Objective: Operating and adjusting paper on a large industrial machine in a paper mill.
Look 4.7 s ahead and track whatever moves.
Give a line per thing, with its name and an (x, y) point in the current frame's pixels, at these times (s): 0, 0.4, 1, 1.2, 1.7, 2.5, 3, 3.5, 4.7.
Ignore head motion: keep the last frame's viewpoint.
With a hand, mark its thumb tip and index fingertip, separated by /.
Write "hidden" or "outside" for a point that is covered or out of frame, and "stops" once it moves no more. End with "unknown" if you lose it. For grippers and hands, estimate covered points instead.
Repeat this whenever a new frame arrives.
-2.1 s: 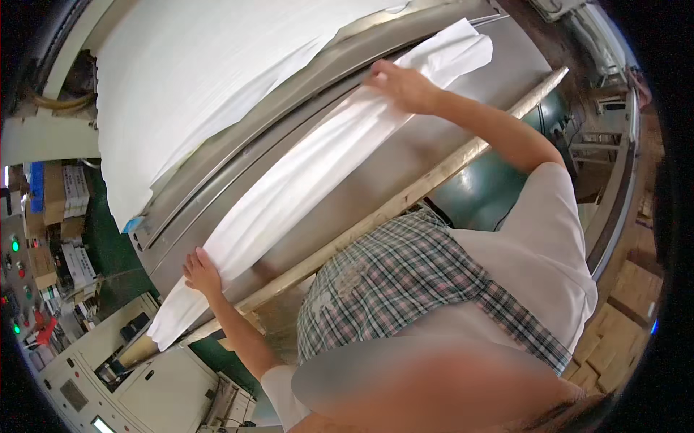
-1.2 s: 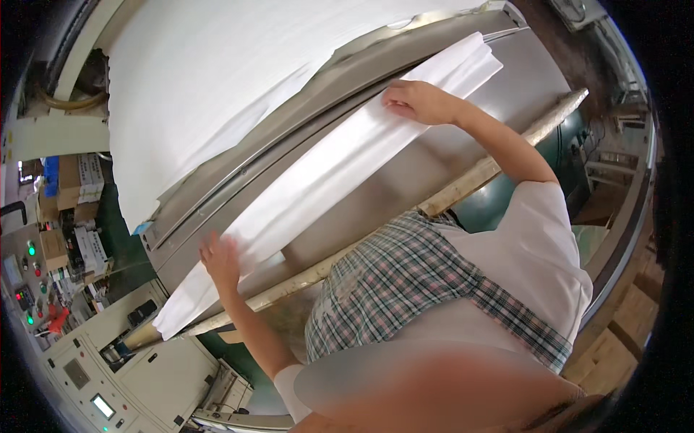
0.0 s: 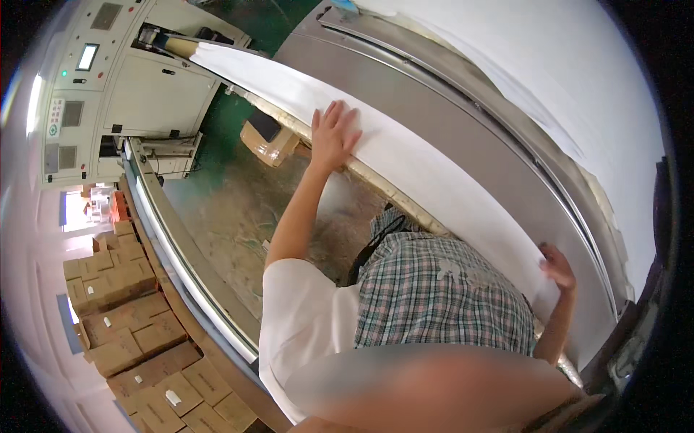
long white tissue paper bundle: (396, 155) (303, 100) (170, 15) (170, 15) (170, 15) (170, 15) (170, 15) hidden hidden
long white tissue paper bundle: hidden hidden hidden hidden hidden (442, 28) (472, 52) (541, 116) (557, 149)
left hand: (354, 130)/(352, 108) (349, 135)/(348, 120) (326, 23)/(328, 22) outside outside (395, 32)/(407, 7) (397, 28)/(410, 5) (370, 26)/(384, 1) (354, 24)/(362, 4)
right hand: (543, 265)/(541, 250) (431, 164)/(435, 167) (500, 118)/(488, 122) (499, 120)/(487, 125) (503, 126)/(490, 133) (423, 37)/(428, 40) (499, 47)/(506, 54) (592, 203)/(608, 173) (618, 277)/(637, 249)

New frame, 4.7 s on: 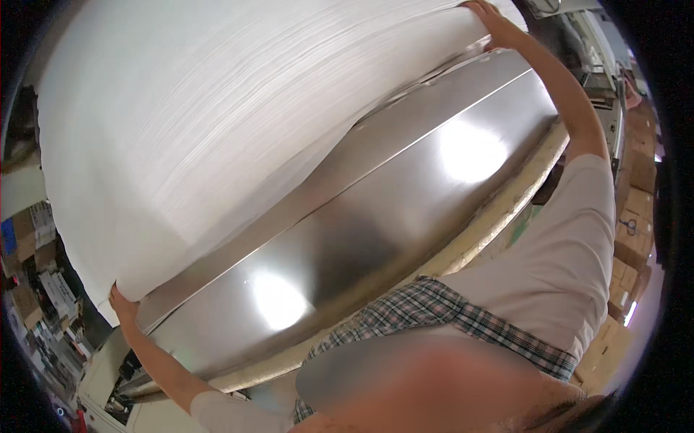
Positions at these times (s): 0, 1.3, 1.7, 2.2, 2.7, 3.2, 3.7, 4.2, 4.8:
long white tissue paper bundle: (293, 135) (296, 188) (342, 277) (341, 250) (296, 259) (265, 270) (241, 274) (279, 270) (302, 239)
left hand: (136, 295)/(115, 279) (132, 364)/(114, 359) (203, 380)/(188, 372) (176, 356)/(172, 344) (179, 351)/(172, 342) (270, 325)/(256, 319) (159, 369)/(153, 370) (185, 320)/(187, 318) (188, 333)/(181, 330)

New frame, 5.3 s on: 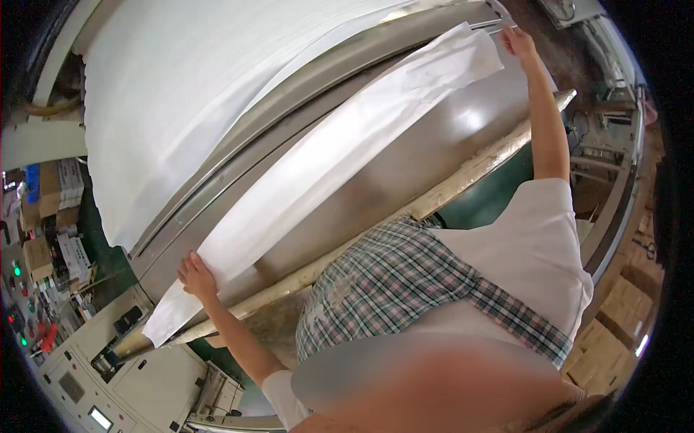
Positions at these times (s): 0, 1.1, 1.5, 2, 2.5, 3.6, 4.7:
long white tissue paper bundle: (309, 168) (277, 244) (219, 292) (183, 313) (141, 341) (141, 341) hidden
long white tissue paper bundle: hidden hidden hidden hidden hidden (168, 170) (230, 125)
left hand: (195, 256)/(187, 254) (234, 259)/(213, 257) (308, 223)/(289, 208) (253, 259)/(253, 250) (114, 232)/(113, 231) (121, 210)/(121, 207) (153, 224)/(136, 197)
right hand: (505, 29)/(504, 31) (442, 116)/(421, 103) (337, 206)/(326, 198) (301, 159)/(307, 159) (300, 156)/(315, 159) (264, 170)/(273, 167) (318, 72)/(296, 37)

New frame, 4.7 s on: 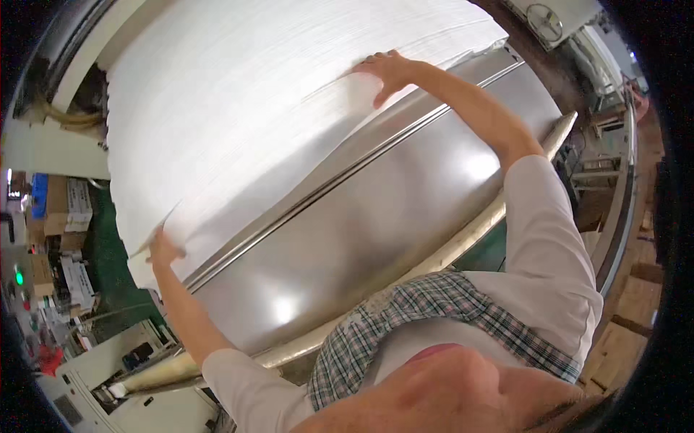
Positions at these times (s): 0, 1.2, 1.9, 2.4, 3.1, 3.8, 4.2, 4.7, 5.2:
long white tissue paper bundle: (287, 152) (350, 115) (382, 261) (361, 234) (342, 224) (280, 262) (251, 288) (264, 280) (308, 272)
left hand: (183, 255)/(163, 224) (127, 288)/(108, 280) (223, 363)/(204, 353) (193, 331)/(196, 322) (368, 264)/(366, 246) (172, 343)/(164, 343) (200, 308)/(199, 303) (174, 314)/(173, 318) (197, 332)/(199, 335)
right hand: (381, 104)/(358, 69) (525, 38)/(520, 20) (542, 134)/(531, 117) (500, 87)/(484, 83) (379, 181)/(358, 164) (336, 245)/(320, 246) (294, 278)/(279, 281) (275, 292)/(260, 294) (355, 242)/(337, 235)

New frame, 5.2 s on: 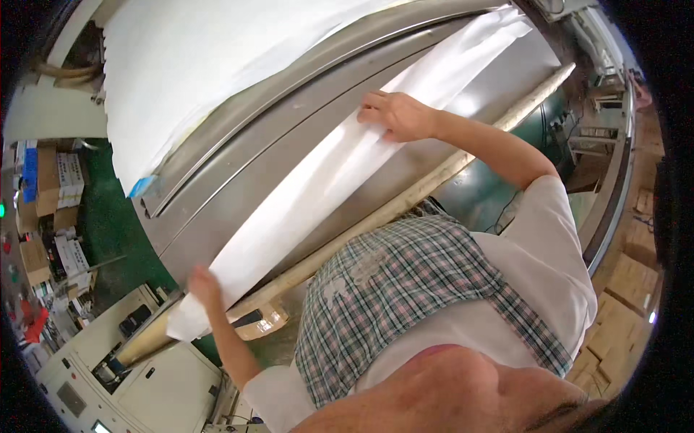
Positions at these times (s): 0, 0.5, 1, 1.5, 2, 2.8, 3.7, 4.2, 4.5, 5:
long white tissue paper bundle: (331, 173) (357, 134) (383, 110) (385, 105) (390, 102) (372, 118) (266, 252) (229, 279) (229, 286) (223, 290)
left hand: (200, 268)/(203, 272) (212, 240)/(203, 245) (233, 221)/(220, 224) (236, 220)/(222, 224) (236, 220)/(222, 222) (238, 219)/(224, 223) (274, 242)/(257, 244) (221, 284)/(208, 280) (163, 322)/(163, 324) (152, 336)/(154, 340)
right hand: (385, 130)/(369, 118) (453, 59)/(433, 40) (509, 34)/(508, 27) (500, 31)/(497, 23) (504, 36)/(500, 30) (475, 19)/(479, 17) (397, 130)/(381, 128) (327, 207)/(294, 198) (391, 156)/(366, 141) (416, 129)/(393, 122)

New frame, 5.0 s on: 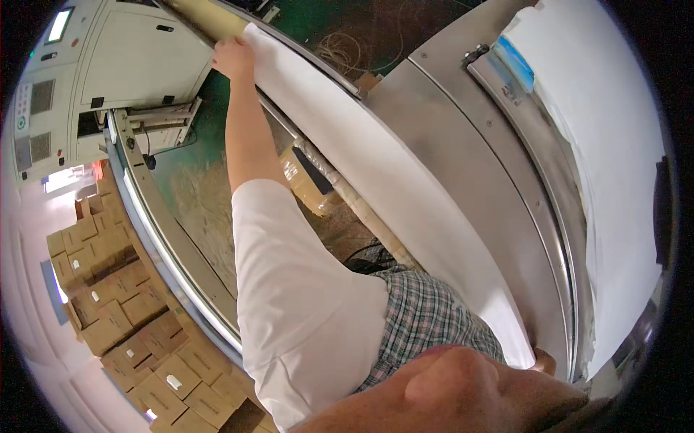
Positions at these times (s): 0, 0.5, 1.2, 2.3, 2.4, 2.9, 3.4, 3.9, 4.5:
long white tissue paper bundle: (390, 184) (390, 174) (378, 183) (409, 194) (405, 193) (385, 175) (373, 158) (332, 125) (270, 74)
left hand: (244, 37)/(236, 39) (255, 27)/(248, 30) (407, 129)/(412, 95) (280, 40)/(264, 31) (276, 39)/(264, 30) (278, 26)/(264, 14) (364, 107)/(353, 76) (391, 150)/(385, 116) (427, 170)/(431, 144)
right hand: (520, 345)/(525, 319) (521, 345)/(525, 320) (492, 310)/(496, 284) (524, 362)/(532, 339) (522, 364)/(530, 342) (519, 354)/(525, 332) (484, 280)/(487, 251) (470, 263)/(474, 228) (489, 225)/(486, 211)

